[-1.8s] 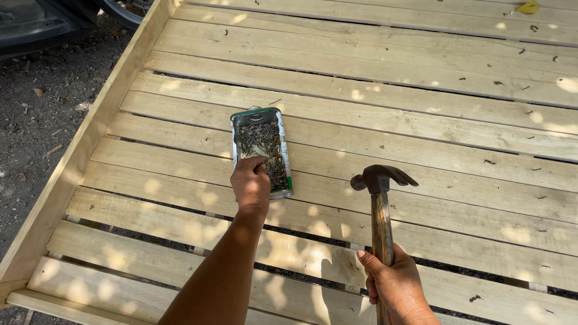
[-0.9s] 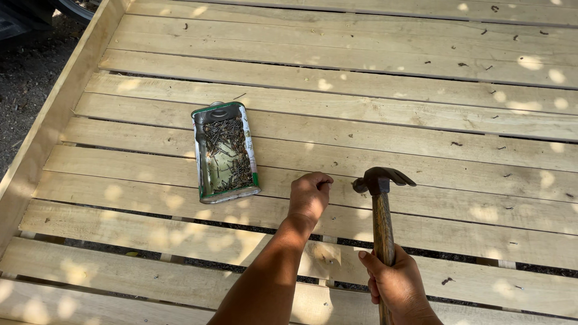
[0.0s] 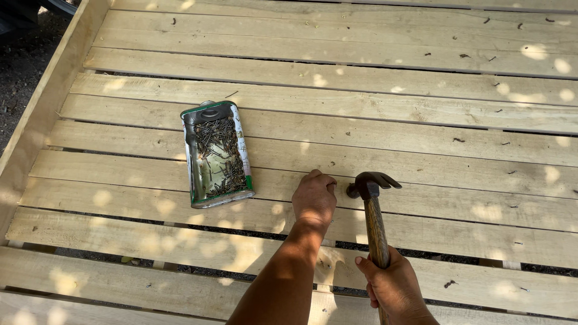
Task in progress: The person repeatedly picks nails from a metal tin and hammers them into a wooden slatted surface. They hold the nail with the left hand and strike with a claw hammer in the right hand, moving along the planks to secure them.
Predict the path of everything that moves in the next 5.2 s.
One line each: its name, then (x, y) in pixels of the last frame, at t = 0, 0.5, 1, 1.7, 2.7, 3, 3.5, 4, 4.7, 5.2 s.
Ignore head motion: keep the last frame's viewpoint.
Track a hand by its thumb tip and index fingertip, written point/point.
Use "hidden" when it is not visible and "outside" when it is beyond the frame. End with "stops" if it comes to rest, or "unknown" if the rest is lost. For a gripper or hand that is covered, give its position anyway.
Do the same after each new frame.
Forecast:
claw hammer with wooden handle: (375, 225) (372, 223) (366, 216) (357, 214) (366, 209) (375, 206) (377, 212) (370, 206) (369, 202) (376, 197)
left hand: (332, 184)/(333, 187) (336, 187)/(334, 192) (337, 188)/(336, 190) (321, 189)/(325, 188) (321, 192)/(327, 190) (319, 190)/(326, 190) (315, 191)/(322, 189) (246, 177)/(237, 160) (243, 163)/(247, 159) (240, 166)/(245, 159)
right hand: (356, 258)/(368, 267) (358, 259)/(366, 263) (360, 255)/(370, 263) (354, 248)/(364, 254) (365, 247)/(376, 253) (362, 241)/(372, 243) (366, 248)/(373, 252) (354, 243)/(363, 251) (353, 232)/(364, 243) (359, 229)/(371, 240)

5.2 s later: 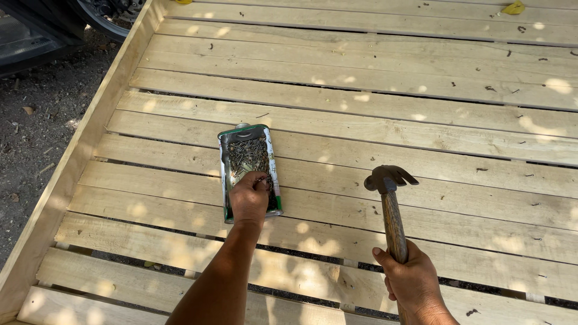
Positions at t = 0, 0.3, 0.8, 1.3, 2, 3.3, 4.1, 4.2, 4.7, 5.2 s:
claw hammer with wooden handle: (393, 219) (399, 221) (407, 221) (402, 225) (381, 222) (382, 211) (392, 221) (388, 220) (410, 234) (416, 231)
small metal nail: (264, 181) (281, 159) (355, 182) (358, 184) (353, 188) hidden hidden hidden hidden hidden
left hand: (262, 181)/(266, 175) (281, 162)/(282, 159) (355, 180)/(356, 182) (358, 181)/(358, 182) (354, 188)/(355, 189) (339, 192)/(344, 188) (338, 192)/(344, 188) (338, 194)/(343, 191) (328, 191)/(334, 182) (277, 201)/(273, 178)
right hand: (375, 250)/(387, 262) (381, 251)/(393, 266) (389, 250)/(397, 263) (384, 252)/(390, 263) (374, 254)/(385, 262) (375, 247)/(383, 251) (378, 251)/(387, 254) (380, 253)/(388, 255) (389, 258)/(404, 266) (391, 254)/(414, 266)

